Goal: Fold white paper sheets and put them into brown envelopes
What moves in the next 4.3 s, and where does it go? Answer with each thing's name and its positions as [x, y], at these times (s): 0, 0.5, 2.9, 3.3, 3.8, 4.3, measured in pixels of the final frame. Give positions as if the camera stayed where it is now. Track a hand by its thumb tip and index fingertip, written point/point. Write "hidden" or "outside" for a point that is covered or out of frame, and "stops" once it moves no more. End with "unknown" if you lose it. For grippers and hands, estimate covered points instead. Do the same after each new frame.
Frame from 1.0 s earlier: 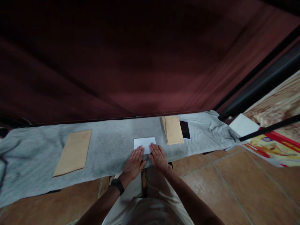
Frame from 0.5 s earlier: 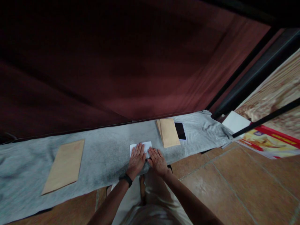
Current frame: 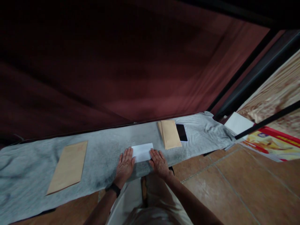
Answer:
brown envelope: [69, 166] [69, 166] [115, 164] [119, 163] [127, 168] [133, 169]
left hand: [133, 159]/[132, 150] [131, 161]/[131, 152] [123, 173]/[122, 168] [129, 174]/[128, 173] [130, 178]/[132, 158] [133, 181]/[137, 158]
right hand: [151, 161]/[150, 151] [147, 166]/[145, 156] [128, 168]/[126, 167] [132, 165]/[131, 166] [142, 166]/[140, 167] [148, 166]/[146, 167]

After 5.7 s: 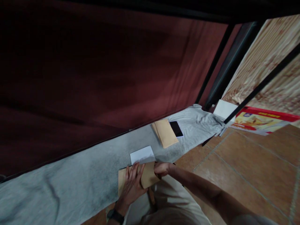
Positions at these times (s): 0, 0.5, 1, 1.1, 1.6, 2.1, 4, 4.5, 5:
folded white paper sheet: [142, 156] [142, 156] [142, 156] [142, 156] [142, 156] [149, 146] [147, 155] hidden hidden
brown envelope: [138, 178] [137, 179] [128, 180] [124, 178] [117, 176] [116, 176] [130, 163] [135, 153] [135, 155]
left hand: [146, 186]/[144, 166] [142, 190]/[143, 168] [129, 184]/[130, 166] [126, 184]/[124, 166] [124, 181]/[117, 164] [124, 181]/[115, 164] [132, 171]/[133, 154] [143, 170]/[146, 158] [141, 173]/[143, 161]

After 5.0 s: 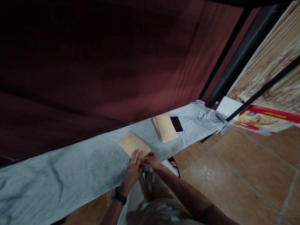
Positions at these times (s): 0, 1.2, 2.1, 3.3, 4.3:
brown envelope: [135, 147] [132, 148] [133, 150] [132, 148] [139, 143]
left hand: [139, 165]/[142, 153] [138, 163]/[140, 151] [137, 151]/[137, 143] [134, 159]/[125, 153] [144, 152]/[144, 144]

